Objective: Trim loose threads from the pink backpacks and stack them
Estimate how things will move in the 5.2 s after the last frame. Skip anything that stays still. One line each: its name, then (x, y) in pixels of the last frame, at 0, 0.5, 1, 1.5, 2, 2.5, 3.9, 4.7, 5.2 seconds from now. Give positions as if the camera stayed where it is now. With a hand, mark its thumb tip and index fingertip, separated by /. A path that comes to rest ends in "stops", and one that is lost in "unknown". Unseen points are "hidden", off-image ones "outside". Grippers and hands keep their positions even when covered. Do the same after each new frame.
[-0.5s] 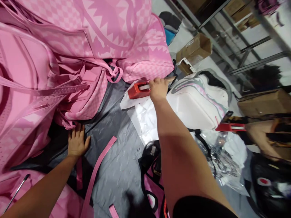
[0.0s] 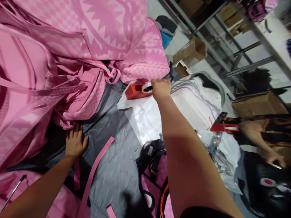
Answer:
red tape dispenser: (141, 90) (138, 91) (137, 90) (139, 92) (164, 95) (153, 119) (157, 121) (154, 119) (154, 118)
large white tissue sheet: (127, 102) (127, 102) (127, 102) (127, 102) (146, 78) (172, 93) (176, 107) (177, 111) (177, 111)
right hand: (154, 84)/(151, 84) (146, 88)/(142, 87) (137, 93)/(133, 83) (136, 95)/(137, 83) (163, 96)/(162, 85) (148, 119)/(156, 113) (177, 114)/(171, 116) (156, 127)/(165, 118) (157, 126)/(174, 117)

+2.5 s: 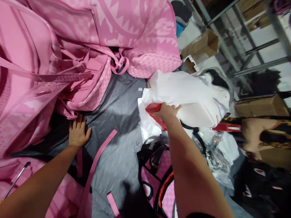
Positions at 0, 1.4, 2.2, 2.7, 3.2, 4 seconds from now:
large white tissue sheet: (182, 88) (183, 103) (183, 107) stops
right hand: (153, 114)/(162, 108) (184, 110)/(177, 112) (160, 122)/(171, 114) (162, 121)/(181, 113) (107, 162)/(114, 153) (108, 161)/(115, 152)

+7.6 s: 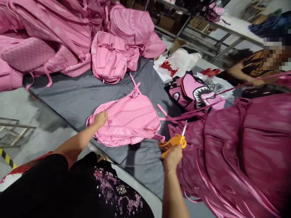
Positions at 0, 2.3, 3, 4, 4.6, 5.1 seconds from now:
yellow thread-trimming heat tool: (175, 144) (144, 170) (112, 159) hidden (113, 174) (97, 159)
pink backpack: (126, 120) (128, 122) (129, 126) (127, 129) (132, 118) (127, 116)
left hand: (108, 113)/(108, 114) (120, 133)/(121, 131) (109, 113)/(110, 117) (110, 114)/(118, 118) (108, 112)/(116, 121) (107, 131)/(112, 123)
right hand: (178, 143)/(166, 141) (141, 170)/(134, 174) (108, 158)/(114, 159) unknown

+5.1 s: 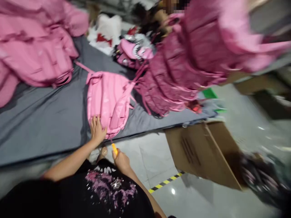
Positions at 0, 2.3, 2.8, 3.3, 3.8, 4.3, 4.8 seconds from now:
yellow thread-trimming heat tool: (115, 150) hidden hidden hidden (121, 137) (120, 135) (110, 130)
pink backpack: (108, 103) (117, 114) (104, 104) (94, 106) (98, 99) (107, 99) (112, 100)
left hand: (107, 124)/(103, 116) (125, 123)/(119, 123) (114, 110)/(106, 107) (104, 95)/(96, 102) (103, 91)/(96, 98) (109, 93)/(99, 98) (110, 90)/(100, 95)

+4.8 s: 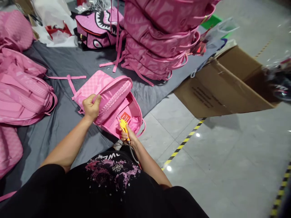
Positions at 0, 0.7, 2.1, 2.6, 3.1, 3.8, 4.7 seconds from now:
yellow thread-trimming heat tool: (124, 127) (126, 126) (139, 108) (129, 113) (106, 121) (134, 120) (135, 115)
pink backpack: (109, 103) (116, 102) (104, 100) (108, 102) (105, 101) (96, 103) (95, 100)
left hand: (101, 94)/(95, 104) (103, 93)/(97, 102) (118, 128)/(119, 129) (99, 116)/(99, 104) (93, 105)/(97, 101) (100, 97)/(100, 101) (105, 96)/(103, 100)
right hand: (127, 121)/(121, 128) (128, 121)/(122, 128) (125, 102)/(133, 104) (129, 116)/(132, 116) (105, 125)/(110, 123) (130, 119)/(132, 125) (131, 118)/(136, 122)

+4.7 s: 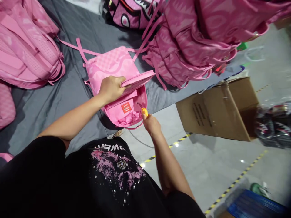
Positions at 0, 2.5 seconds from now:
pink backpack: (118, 86) (146, 82)
pink backpack: (27, 48) (70, 121)
left hand: (129, 85)/(123, 88) (95, 134)/(88, 125)

